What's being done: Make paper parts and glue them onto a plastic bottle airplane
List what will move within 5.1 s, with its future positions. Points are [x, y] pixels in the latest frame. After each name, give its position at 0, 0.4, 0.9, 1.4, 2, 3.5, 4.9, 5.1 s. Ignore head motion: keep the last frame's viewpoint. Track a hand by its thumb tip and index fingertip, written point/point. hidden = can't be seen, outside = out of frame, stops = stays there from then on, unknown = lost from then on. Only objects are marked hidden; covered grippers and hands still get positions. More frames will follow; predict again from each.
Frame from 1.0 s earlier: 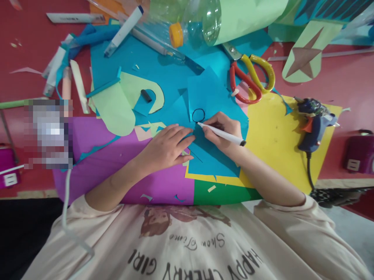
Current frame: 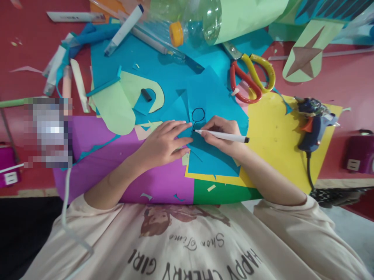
white marker with black tip: [221, 135] [220, 136] [221, 137] [221, 137] [222, 136] [231, 130] [221, 132] [222, 133]
left hand: [188, 149]/[192, 140] [187, 151]/[192, 145] [187, 152]/[191, 148] [188, 152]/[192, 148] [187, 152]/[191, 148] [190, 154]/[197, 134] [194, 155]/[195, 137] [193, 156]/[196, 137]
right hand: [199, 134]/[202, 136] [198, 136]/[201, 137] [199, 138]/[203, 141] [197, 135]/[204, 141] [199, 137]/[208, 143] [208, 124]/[201, 126] [200, 129]/[201, 130] [201, 129]/[202, 131]

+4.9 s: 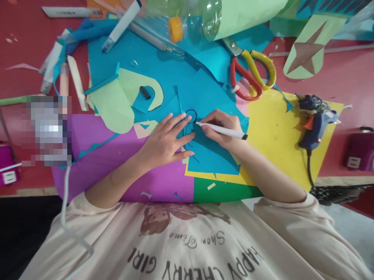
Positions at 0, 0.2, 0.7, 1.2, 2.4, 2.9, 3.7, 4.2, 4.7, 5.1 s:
white marker with black tip: [221, 130] [222, 131] [231, 129] [223, 130] [225, 130] [226, 131] [228, 132] [237, 122] [239, 120] [234, 124]
blue paper strip with propeller drawing: [191, 116] [191, 116] [188, 114] [186, 114] [180, 109] [180, 109] [180, 108] [190, 120] [195, 133] [197, 140]
left hand: [193, 154]/[195, 135] [193, 154]/[195, 136] [192, 151]/[194, 132] [191, 151]/[195, 134] [188, 143]/[193, 128] [188, 142]/[193, 128] [188, 142]/[193, 127] [190, 152]/[197, 140] [190, 151]/[196, 133] [191, 159]/[197, 142]
right hand: [200, 127]/[201, 128] [200, 127]/[202, 129] [207, 126]/[210, 130] [201, 127]/[203, 129] [203, 127]/[206, 131] [204, 130]/[207, 134] [206, 131]/[208, 136] [212, 118]/[214, 124] [214, 112]/[215, 120] [211, 119]/[213, 125]

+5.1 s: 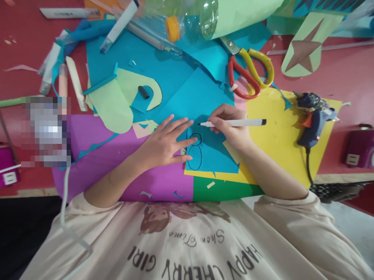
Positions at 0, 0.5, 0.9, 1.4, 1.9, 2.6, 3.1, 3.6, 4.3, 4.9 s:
white marker with black tip: [232, 123] [221, 131] [221, 130] [220, 130] [219, 127] [219, 127] [219, 124] [219, 123] [218, 120] [227, 117]
right hand: [209, 118]/[211, 124] [197, 129]/[208, 135] [197, 130]/[208, 135] [196, 130]/[206, 135] [195, 127]/[204, 130] [194, 127]/[203, 131] [198, 122]/[204, 125] [198, 120]/[203, 123] [198, 117]/[204, 119] [207, 110]/[212, 115]

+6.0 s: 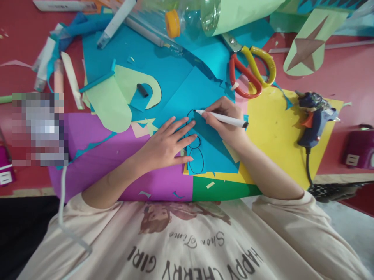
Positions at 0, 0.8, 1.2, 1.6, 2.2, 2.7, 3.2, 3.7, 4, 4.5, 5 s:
white marker with black tip: [221, 118] [223, 118] [231, 120] [223, 118] [226, 121] [225, 122] [225, 127] [224, 126] [229, 121] [226, 112] [216, 121]
black marker cap: [142, 90] [142, 90] [142, 90] [142, 90] [142, 90] [142, 90] [142, 90] [142, 90] [142, 90] [142, 92] [170, 126]
left hand: [191, 158]/[196, 137] [191, 156]/[196, 137] [190, 154]/[196, 136] [189, 151]/[196, 131] [189, 151]/[197, 133] [188, 153]/[197, 139] [188, 154]/[197, 139] [188, 153]/[197, 139] [190, 153]/[197, 137] [148, 102]/[150, 93] [180, 126]/[175, 122]
right hand: [199, 113]/[207, 116] [202, 112]/[211, 119] [208, 112]/[216, 120] [202, 113]/[208, 117] [203, 117]/[212, 123] [203, 117]/[211, 123] [201, 126]/[210, 131] [200, 125]/[210, 130] [207, 116]/[213, 121] [220, 111]/[209, 109] [215, 122]/[199, 120]

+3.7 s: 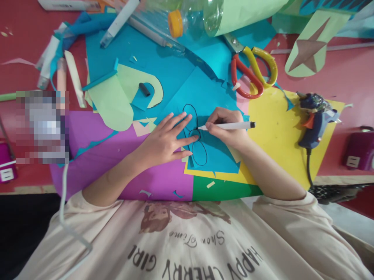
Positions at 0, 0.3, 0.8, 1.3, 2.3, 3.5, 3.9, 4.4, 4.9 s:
white marker with black tip: [225, 126] [230, 121] [228, 111] [218, 121] [201, 130] [197, 134] [194, 135] [185, 106] [155, 82]
black marker cap: [144, 89] [144, 89] [144, 91] [171, 125] [170, 131] [168, 135] [168, 134] [150, 118] [150, 105]
left hand: [189, 152]/[198, 139] [190, 152]/[198, 137] [149, 101]/[152, 92] [182, 125]/[177, 121] [183, 136]/[178, 127] [188, 140]/[177, 136] [188, 139]/[175, 136] [165, 116]/[170, 109] [182, 129]/[187, 119]
right hand: [201, 124]/[211, 129] [209, 115]/[214, 120] [222, 110]/[211, 109] [216, 121]/[200, 119] [210, 132]/[197, 127] [200, 140]/[189, 131] [200, 141]/[187, 133] [219, 120]/[206, 108] [199, 128]/[193, 124]

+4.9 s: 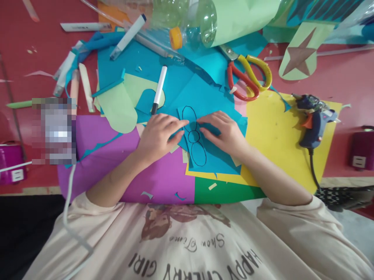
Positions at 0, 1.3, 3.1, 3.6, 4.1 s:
blue paper strip with propeller drawing: [194, 136] [171, 117] [143, 130] [143, 132] [145, 133]
red and yellow scissors: [242, 68] [242, 68] [262, 150] hidden hidden
left hand: [183, 130]/[188, 121] [186, 125]/[174, 132] [176, 120]/[180, 144] [179, 127]/[177, 146] [183, 128]/[187, 145]
right hand: [199, 129]/[194, 126] [195, 144]/[200, 149] [261, 166]/[251, 151] unknown

